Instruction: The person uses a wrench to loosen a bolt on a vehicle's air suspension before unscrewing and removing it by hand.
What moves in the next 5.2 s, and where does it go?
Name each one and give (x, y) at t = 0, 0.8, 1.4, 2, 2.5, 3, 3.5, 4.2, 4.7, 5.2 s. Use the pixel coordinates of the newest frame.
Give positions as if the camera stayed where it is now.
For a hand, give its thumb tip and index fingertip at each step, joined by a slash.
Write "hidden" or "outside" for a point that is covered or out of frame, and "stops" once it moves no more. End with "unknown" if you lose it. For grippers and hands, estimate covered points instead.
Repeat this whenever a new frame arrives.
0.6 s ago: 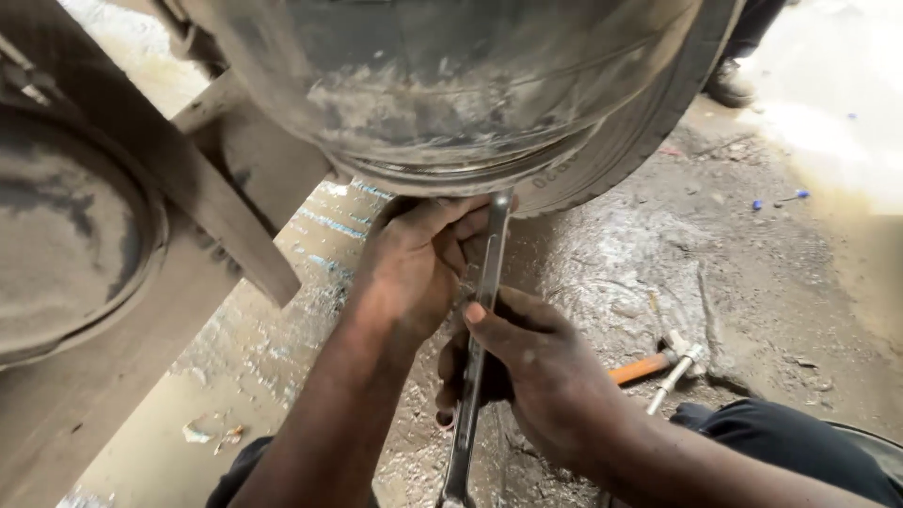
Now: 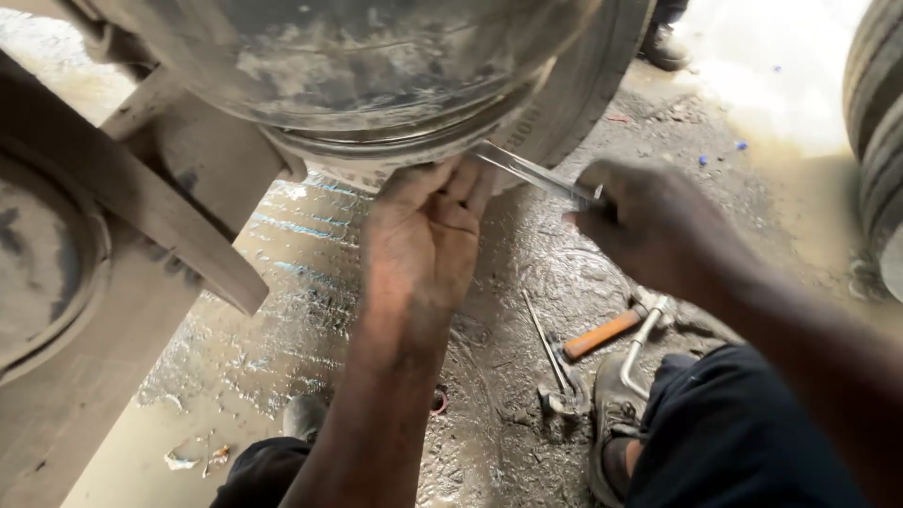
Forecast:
silver combination wrench: (567, 192) (615, 169) (622, 163) (615, 163) (618, 164) (613, 157) (606, 151) (614, 129) (604, 119) (603, 137)
left hand: (439, 157)/(443, 134) (383, 153)/(409, 134) (381, 150)/(413, 140) (404, 148)/(417, 121) (408, 146)/(427, 128) (436, 183)/(430, 160) (432, 187)/(425, 185) (439, 197)/(440, 184) (438, 198)/(434, 164) (459, 185)/(463, 170)
right hand: (570, 221)/(584, 226) (650, 175)/(669, 181) (662, 138)/(701, 161) (658, 139)/(687, 161) (655, 138)/(694, 167) (662, 132)/(688, 156) (650, 128)/(679, 153) (653, 101)/(675, 123) (641, 94)/(670, 111) (627, 133)/(650, 136)

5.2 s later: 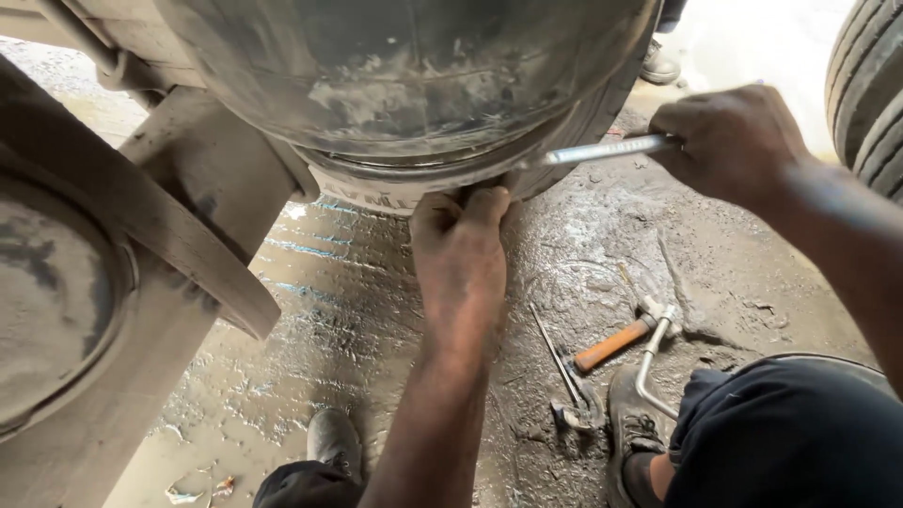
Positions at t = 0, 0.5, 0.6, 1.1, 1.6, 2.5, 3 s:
silver combination wrench: (621, 147) (543, 238) (539, 230) (543, 231) (565, 205) (596, 160) (508, 200)
left hand: (498, 194)/(502, 180) (477, 212)/(485, 210) (485, 214)/(492, 222) (436, 212)/(438, 207) (430, 217)/(423, 204) (452, 153)/(454, 155) unknown
right hand: (644, 143)/(665, 145) (538, 251)/(559, 250) (529, 245)/(552, 248) (527, 241)/(550, 251) (533, 212)/(552, 240) (595, 139)/(554, 152) (542, 156)/(510, 185)

